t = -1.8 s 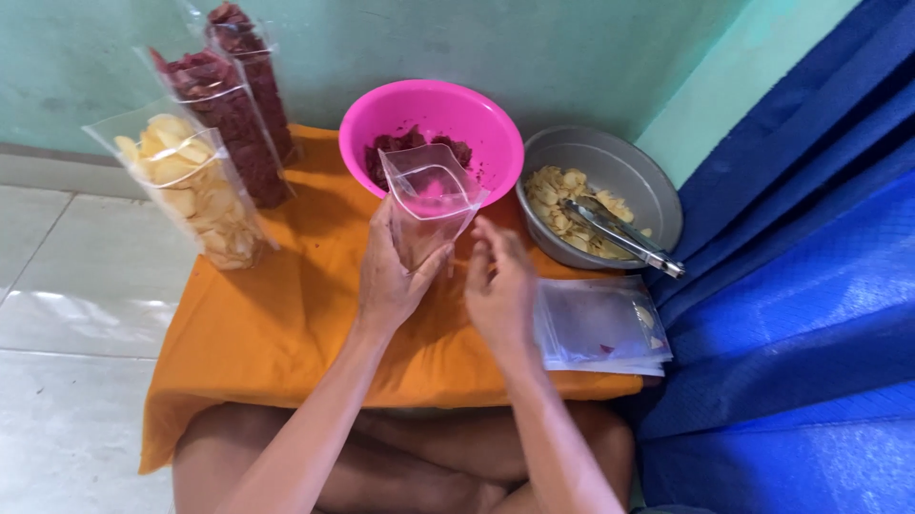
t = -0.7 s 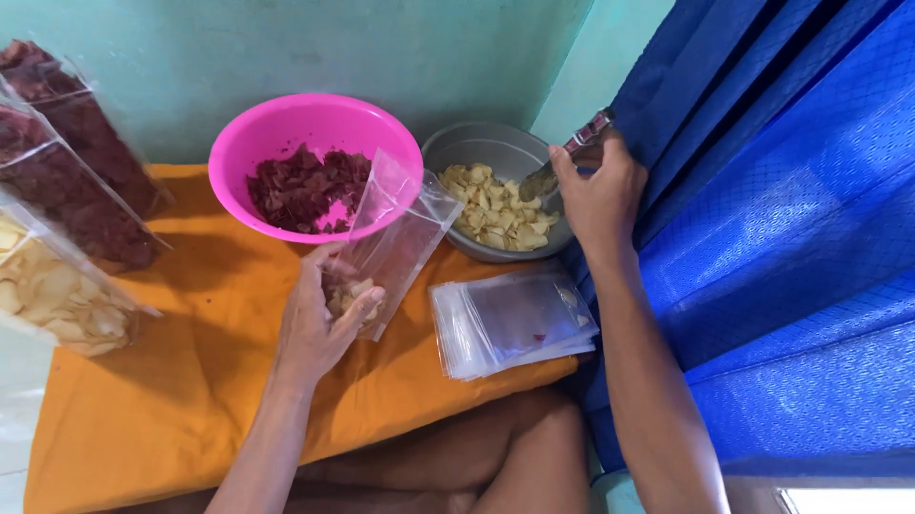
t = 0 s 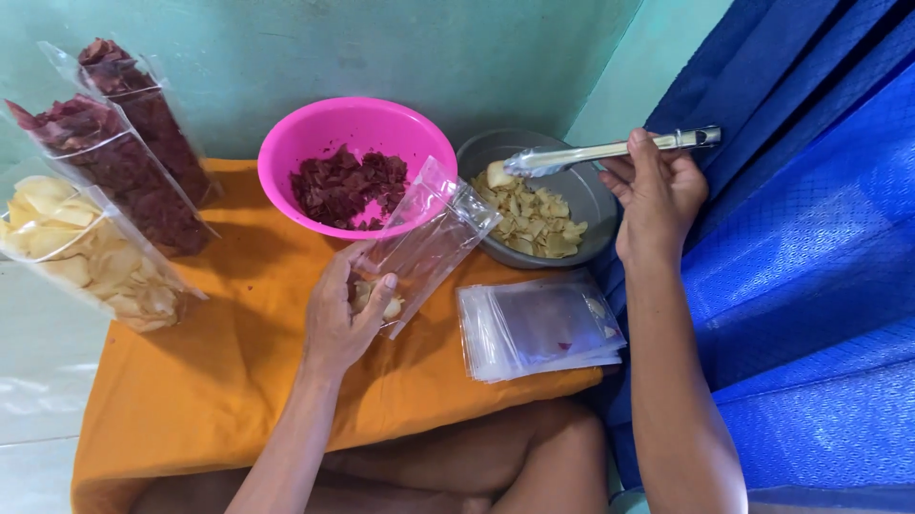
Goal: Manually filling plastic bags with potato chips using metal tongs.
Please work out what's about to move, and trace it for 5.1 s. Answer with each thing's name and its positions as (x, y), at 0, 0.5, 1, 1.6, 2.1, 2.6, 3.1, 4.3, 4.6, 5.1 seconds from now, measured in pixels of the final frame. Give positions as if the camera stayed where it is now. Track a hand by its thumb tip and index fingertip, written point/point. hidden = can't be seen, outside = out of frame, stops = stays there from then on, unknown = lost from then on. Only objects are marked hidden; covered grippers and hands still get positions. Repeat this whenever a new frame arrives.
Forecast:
clear plastic bag: (420, 246) (416, 240) (394, 236) (392, 239) (406, 251) (413, 251) stops
metal tongs: (608, 151) (578, 165) (527, 241) (629, 173) (577, 171) (588, 187) (605, 187) (580, 187) (568, 190) (584, 176)
small yellow potato chip: (497, 174) (451, 295) (451, 295) (497, 175) (373, 287) hidden hidden hidden hidden hidden
left hand: (394, 282)/(375, 244) (384, 277)/(368, 240) (352, 273)/(341, 241) (349, 272)/(337, 245) (368, 274)/(356, 248) (374, 272)/(361, 252) stops
right hand: (637, 130)/(644, 141) (596, 149)/(606, 154) (519, 234)/(548, 219) (670, 161)/(676, 168) (596, 156)/(610, 158) (589, 177)/(614, 177) (606, 177)/(625, 179) (580, 181)/(605, 173) (572, 179)/(589, 184) (615, 156)/(622, 163)

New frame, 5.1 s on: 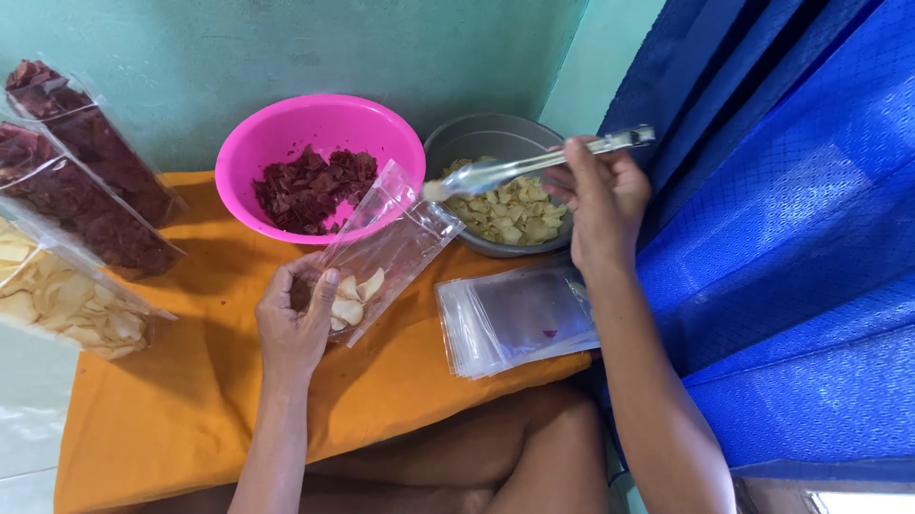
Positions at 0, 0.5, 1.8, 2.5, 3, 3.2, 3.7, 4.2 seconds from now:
metal tongs: (543, 160) (534, 178) (563, 171) (543, 151) (523, 157) (557, 159) (566, 173) (581, 154)
oval yellow potato chip: (436, 190) (363, 280) (362, 277) (367, 279) hidden hidden hidden hidden
large yellow potato chip: hidden hidden hidden (466, 191) (383, 266) (372, 278) stops
right hand: (573, 137)/(583, 143) (524, 173)/(550, 164) (546, 171)/(581, 164) (564, 129)/(577, 146) (544, 132)/(556, 145) (560, 144)/(586, 150) (559, 166)/(580, 168) (608, 129)/(618, 140)

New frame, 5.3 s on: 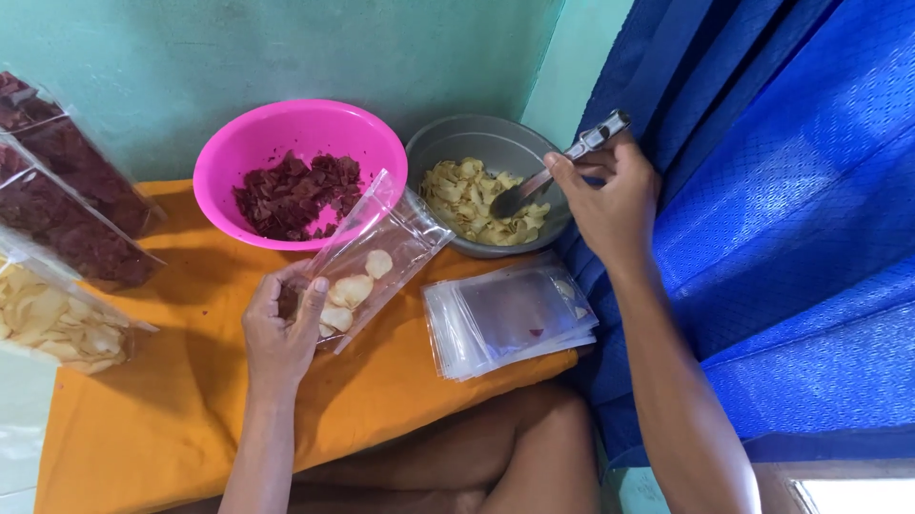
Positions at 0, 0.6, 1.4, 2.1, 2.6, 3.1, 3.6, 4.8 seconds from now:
broad yellow potato chip: hidden hidden hidden hidden (444, 187) (385, 261) (376, 273) (377, 273)
right hand: (548, 159)/(582, 146) (545, 152)/(578, 141) (542, 180)/(571, 177) (549, 178)/(573, 171) (578, 135)/(591, 129) (548, 143)/(575, 134) (558, 158)/(580, 149) (534, 176)/(555, 162)

